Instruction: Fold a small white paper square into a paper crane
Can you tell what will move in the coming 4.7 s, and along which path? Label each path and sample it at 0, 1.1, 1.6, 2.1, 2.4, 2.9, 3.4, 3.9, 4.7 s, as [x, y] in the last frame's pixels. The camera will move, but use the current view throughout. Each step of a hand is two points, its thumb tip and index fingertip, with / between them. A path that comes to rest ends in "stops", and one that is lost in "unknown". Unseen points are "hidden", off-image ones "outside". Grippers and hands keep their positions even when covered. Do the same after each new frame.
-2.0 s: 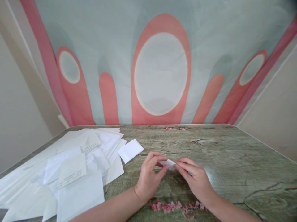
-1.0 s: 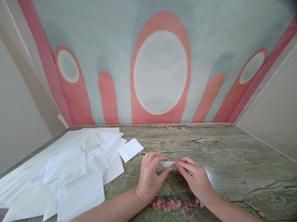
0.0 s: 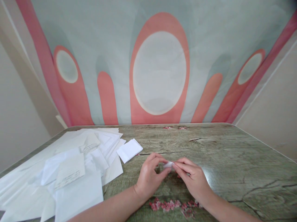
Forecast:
small folded white paper: [168, 165] [168, 167] [169, 164] [166, 170] [167, 170] [167, 171] [172, 169] [174, 170] [173, 167]
left hand: [168, 169]/[169, 164] [170, 171]/[166, 166] [163, 169]/[168, 162] [163, 168]/[167, 167] [161, 168]/[167, 168] [161, 168]/[168, 168] [167, 175]/[176, 163] [166, 172]/[176, 164] [176, 181]/[176, 164]
right hand: [176, 167]/[169, 166] [177, 168]/[170, 165] [177, 163]/[171, 164] [174, 170]/[169, 172] [174, 169]/[168, 170] [174, 169]/[169, 172] [176, 165]/[171, 169] [176, 164]/[171, 166] [176, 164]/[172, 165]

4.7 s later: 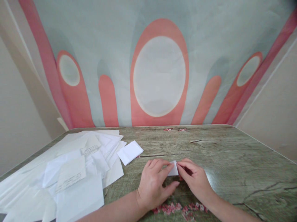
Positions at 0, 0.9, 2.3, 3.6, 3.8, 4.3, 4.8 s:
left hand: [176, 183]/[176, 166] [170, 169]/[171, 170] [168, 175]/[177, 169] [169, 172]/[171, 167] [171, 173]/[172, 167] [169, 169]/[169, 165] [173, 173]/[169, 167]

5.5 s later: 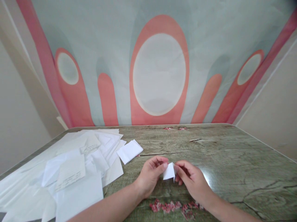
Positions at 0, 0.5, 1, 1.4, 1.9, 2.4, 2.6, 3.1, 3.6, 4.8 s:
left hand: [168, 165]/[167, 162] [173, 173]/[169, 166] [173, 175]/[168, 164] [174, 174]/[166, 162] [173, 173]/[167, 165] [173, 169]/[171, 166] [173, 170]/[170, 167] [173, 169]/[171, 166] [170, 168]/[169, 166] [171, 167]/[170, 171]
right hand: [176, 168]/[174, 172] [175, 167]/[174, 171] [177, 170]/[175, 175] [175, 171]/[173, 173] [173, 174]/[172, 172] [171, 177]/[171, 175] [171, 178]/[171, 174] [174, 171]/[173, 171] [174, 170]/[175, 167] [176, 171]/[177, 175]

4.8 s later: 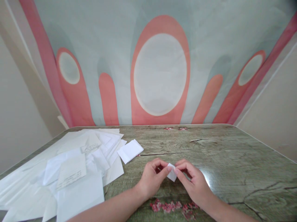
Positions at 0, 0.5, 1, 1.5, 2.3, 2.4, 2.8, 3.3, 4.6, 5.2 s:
small folded white paper: [172, 172] [172, 175] [168, 167] [173, 171] [172, 167] [172, 168] [175, 167] [174, 168] [173, 170] [170, 166]
left hand: [171, 167]/[170, 171] [173, 169]/[171, 170] [165, 159]/[166, 164] [169, 165]/[169, 167] [170, 166]/[169, 169] [170, 165]/[169, 168] [168, 167]/[169, 168] [169, 169]/[171, 170] [171, 169]/[169, 171] [168, 162]/[166, 166]
right hand: [177, 171]/[177, 175] [176, 171]/[177, 177] [180, 171]/[175, 170] [172, 177]/[172, 174] [174, 171]/[174, 178] [175, 172]/[175, 178] [179, 170]/[180, 164] [182, 173]/[178, 171] [175, 170]/[176, 177] [174, 169]/[176, 179]

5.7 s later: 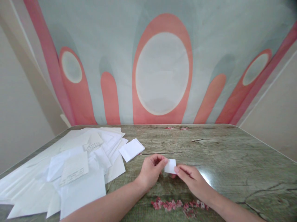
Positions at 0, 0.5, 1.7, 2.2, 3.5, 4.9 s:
left hand: [169, 160]/[167, 164] [172, 166]/[170, 172] [168, 164]/[169, 162] [165, 165]/[169, 165] [173, 187]/[174, 174] [171, 186]/[173, 173]
right hand: [176, 167]/[173, 178] [173, 173]/[177, 180] [177, 167]/[175, 167] [178, 173]/[171, 169] [179, 172]/[170, 166] [178, 172]/[177, 173]

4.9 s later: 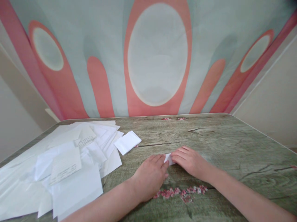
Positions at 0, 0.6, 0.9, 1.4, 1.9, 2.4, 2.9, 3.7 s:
left hand: [169, 175]/[170, 163] [164, 182]/[167, 169] [164, 181]/[168, 169] [167, 184]/[168, 173] [163, 181]/[170, 169] [168, 185]/[170, 171] stops
right hand: [174, 162]/[173, 163] [171, 163]/[171, 165] [174, 169]/[172, 169] [172, 163]/[172, 165] [172, 161]/[172, 165] [171, 161]/[172, 163] stops

